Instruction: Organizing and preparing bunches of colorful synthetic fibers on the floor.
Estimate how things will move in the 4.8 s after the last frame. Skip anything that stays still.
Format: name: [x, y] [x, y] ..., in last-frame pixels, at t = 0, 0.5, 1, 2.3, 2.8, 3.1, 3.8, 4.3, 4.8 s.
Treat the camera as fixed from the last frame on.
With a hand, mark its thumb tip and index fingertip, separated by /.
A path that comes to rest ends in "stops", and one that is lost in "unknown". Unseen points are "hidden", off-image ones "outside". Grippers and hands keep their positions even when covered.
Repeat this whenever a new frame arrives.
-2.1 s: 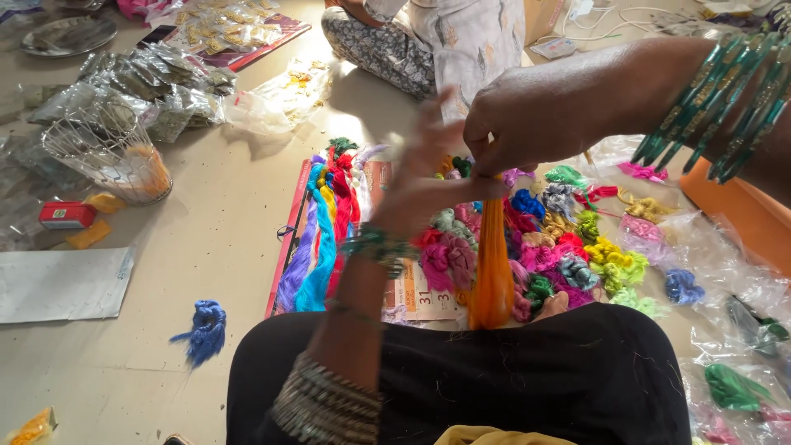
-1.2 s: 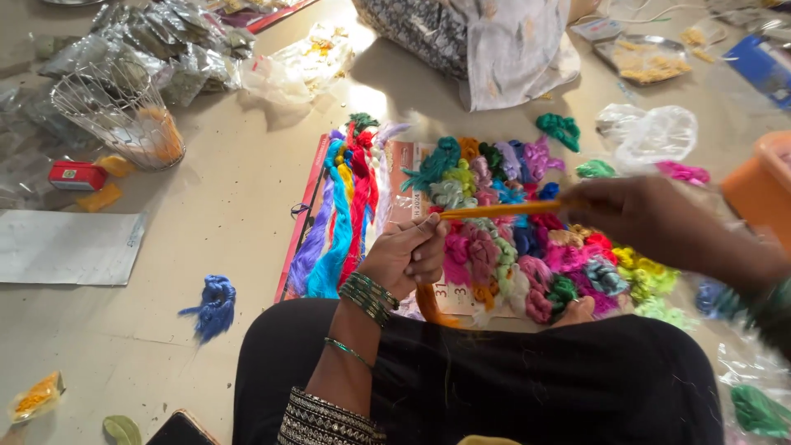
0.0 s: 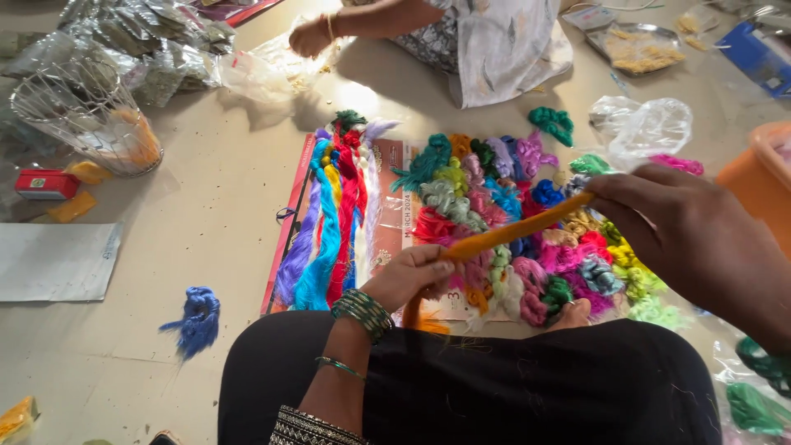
orange fiber bunch: [488, 240] [508, 232] [466, 218] [446, 239] [447, 243] [447, 244] [433, 248] [448, 242] [460, 224]
left hand: [447, 261]/[455, 267] [551, 244]/[540, 181] [420, 234]/[425, 258] [439, 226]/[466, 232] [462, 257]/[463, 251] [454, 259]/[455, 255] [430, 243]/[446, 231] [432, 238]/[443, 236] [431, 241]/[438, 231]
right hand: [598, 212]/[590, 184] [560, 238]/[520, 201] [597, 211]/[589, 189] [474, 233]/[439, 223] [460, 248]/[441, 246] [464, 250]/[447, 254] [473, 237]/[452, 209] [469, 229]/[450, 220] [524, 192]/[505, 180]

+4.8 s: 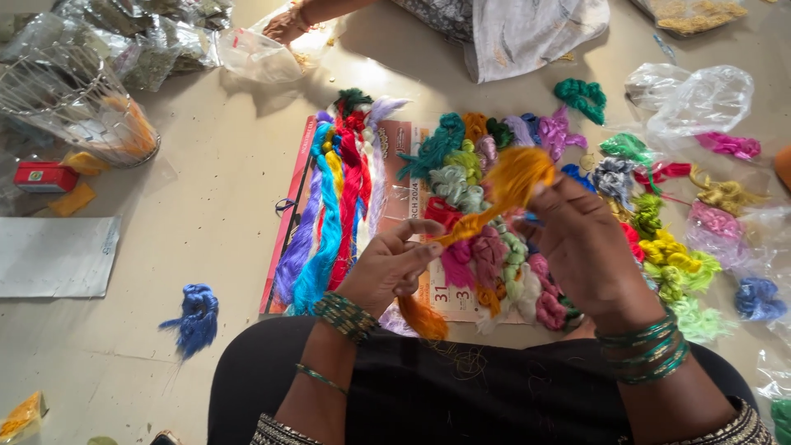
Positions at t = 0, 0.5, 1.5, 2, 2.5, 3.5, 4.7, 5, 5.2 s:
orange fiber bunch: [467, 227] [469, 224] [531, 272] [572, 216] [623, 299] [600, 241] [530, 272] [514, 275] [514, 270]
left hand: [435, 247]/[444, 233] [431, 246]/[438, 237] [511, 305]/[508, 228] [467, 282]/[463, 274] [449, 322]/[453, 264] [453, 298]/[457, 291] [446, 283]/[463, 292] [450, 291]/[461, 310] [453, 290]/[461, 308]
right hand: [542, 192]/[521, 177] [566, 180]/[554, 176] [584, 193]/[543, 174] outside/[714, 83] outside/[727, 110] outside/[752, 122] [679, 245]/[636, 207] [654, 267]/[621, 233] [644, 264]/[619, 219]

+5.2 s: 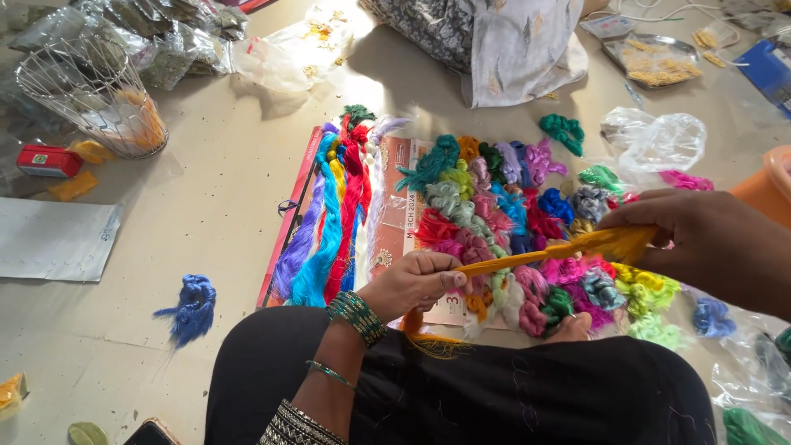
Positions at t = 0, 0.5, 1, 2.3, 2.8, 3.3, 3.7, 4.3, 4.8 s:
orange fiber bunch: [513, 261] [508, 253] [465, 261] [436, 276] [437, 256] [440, 253] [441, 247] stops
left hand: [460, 275]/[466, 292] [442, 269]/[445, 287] [400, 226]/[417, 230] [449, 243]/[466, 255] [438, 235]/[459, 242] [445, 243]/[456, 257] [451, 249]/[456, 261] [445, 251]/[449, 266] [452, 268]/[444, 271]
right hand: [621, 259]/[602, 222] [647, 239]/[635, 215] [594, 354]/[568, 325] [491, 227]/[481, 204] [460, 249]/[462, 236] [471, 253]/[471, 239] [470, 246]/[467, 227] [469, 248]/[455, 235] [445, 242]/[438, 260]

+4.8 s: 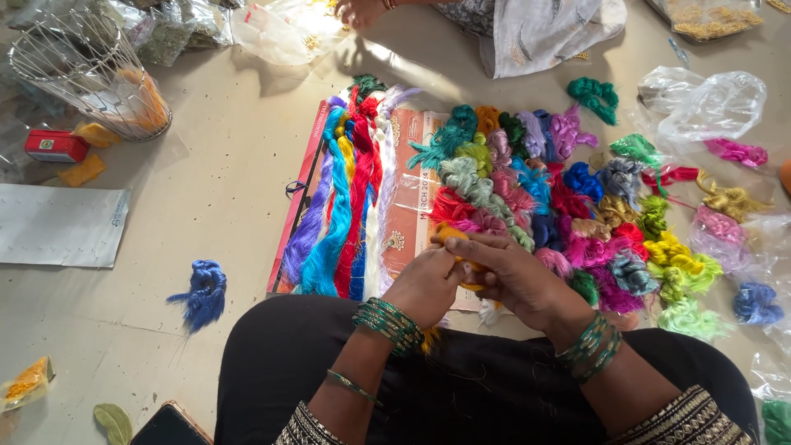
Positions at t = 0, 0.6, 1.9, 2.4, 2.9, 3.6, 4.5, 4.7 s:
orange fiber bunch: [457, 247] [469, 245] [485, 239] [472, 250] [454, 240] stops
left hand: [465, 266]/[456, 267] [474, 260]/[479, 253] [480, 261]/[490, 239] [463, 251]/[457, 250] [450, 243]/[443, 248] [456, 244]/[447, 239] [445, 250]/[450, 245] [443, 258]/[447, 248]
right hand: [454, 240]/[448, 259] [476, 222]/[462, 229] [484, 220]/[470, 236] [474, 258]/[473, 239] [467, 253]/[460, 250] [476, 244]/[462, 237] [456, 259]/[457, 244] [457, 264]/[458, 249]

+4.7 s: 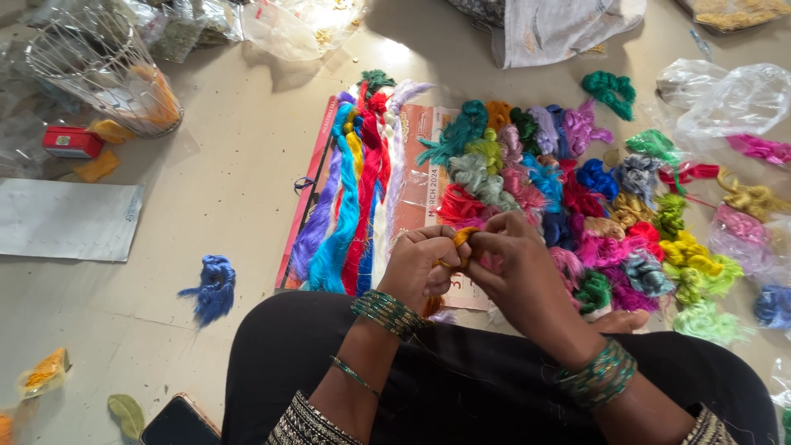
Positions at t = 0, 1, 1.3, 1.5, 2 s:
left hand: [451, 255]/[455, 244] [454, 245]/[459, 231] [456, 239]/[461, 234] [464, 243]/[468, 236] [445, 242]/[444, 227]
right hand: [466, 261]/[467, 245] [486, 239]/[471, 235] [483, 239]/[471, 235] [483, 233]/[467, 230] [497, 228]/[483, 242]

